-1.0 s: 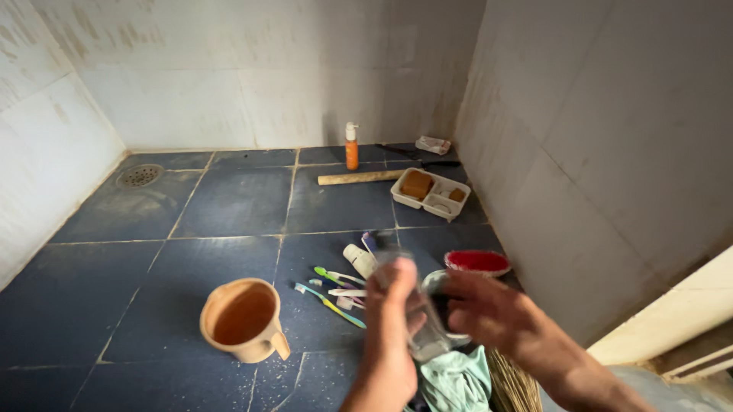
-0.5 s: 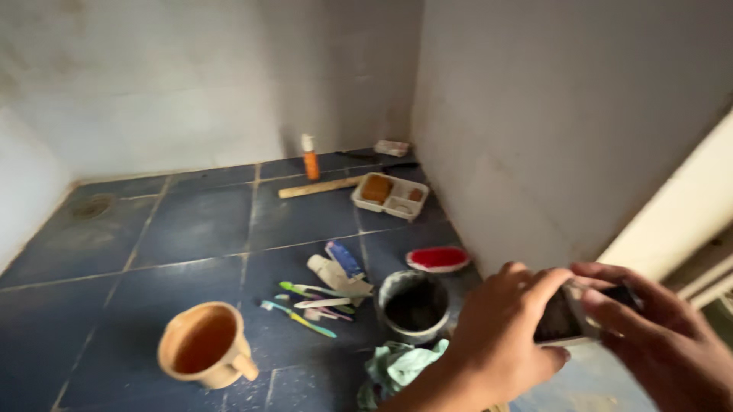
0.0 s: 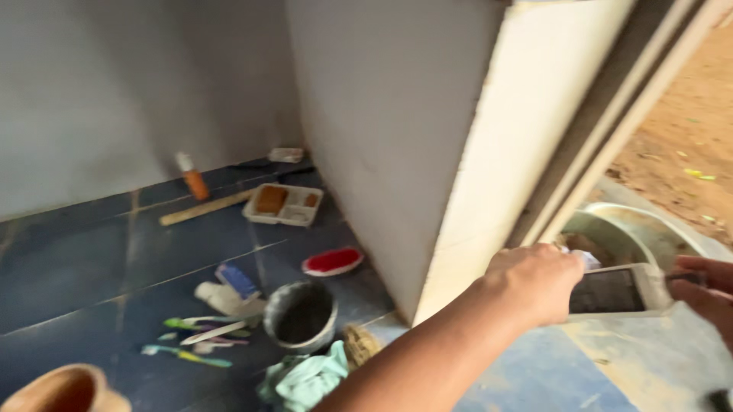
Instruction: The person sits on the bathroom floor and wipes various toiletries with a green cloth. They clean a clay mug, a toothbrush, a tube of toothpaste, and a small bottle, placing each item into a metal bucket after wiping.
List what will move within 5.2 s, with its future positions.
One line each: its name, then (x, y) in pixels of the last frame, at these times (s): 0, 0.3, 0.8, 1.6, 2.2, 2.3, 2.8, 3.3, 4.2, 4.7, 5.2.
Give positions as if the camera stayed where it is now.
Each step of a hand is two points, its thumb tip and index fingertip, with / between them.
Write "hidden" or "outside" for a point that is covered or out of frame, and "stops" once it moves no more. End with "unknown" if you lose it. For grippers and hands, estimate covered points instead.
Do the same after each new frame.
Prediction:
clear bottle with black cap and label: (619, 290) (686, 264) (640, 242) (587, 271) (575, 268) (572, 268) (543, 261) hidden hidden hidden hidden
straw hand broom: (361, 346) (361, 346) (361, 346) (361, 346) (361, 346) (361, 346) (361, 346) (361, 346) (361, 346) (361, 346) (391, 331)
left hand: (554, 294)/(572, 277) (571, 289)/(583, 273) (577, 285)/(588, 266) (551, 297)/(562, 271) (508, 301)/(514, 287) (494, 296)/(507, 282) (314, 237)/(307, 232) (177, 156)/(184, 138) (248, 301)/(263, 293) (271, 358)/(284, 348) (274, 347)/(280, 345)
right hand: (668, 283)/(669, 267) outside (669, 249)/(675, 240) (621, 293)/(607, 270) (549, 263)/(535, 251) (543, 259)/(523, 243) (333, 236)/(318, 206) (236, 192)/(238, 169) (295, 279)/(294, 253) outside/(431, 372) (401, 362)/(412, 348)

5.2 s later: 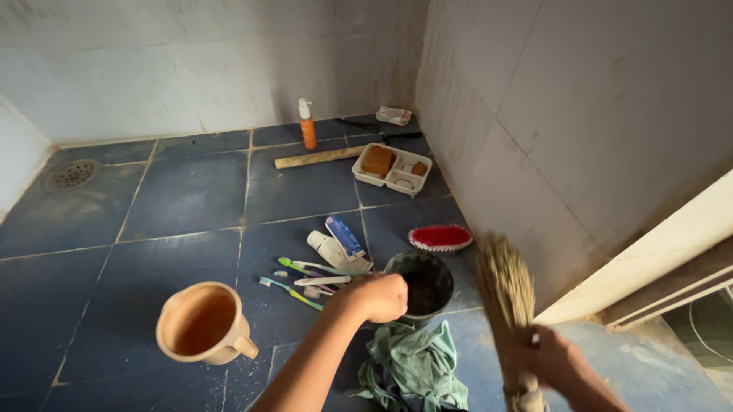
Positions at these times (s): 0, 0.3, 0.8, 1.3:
straw hand broom: (511, 320) (502, 206) (469, 137) (424, 132)
left hand: (398, 308)/(399, 306) (420, 241)/(428, 246) (354, 192)/(386, 182) (332, 192)/(356, 180)
right hand: (509, 351)/(518, 339) (490, 245)/(490, 236) (419, 174)/(409, 167) (361, 187)/(355, 186)

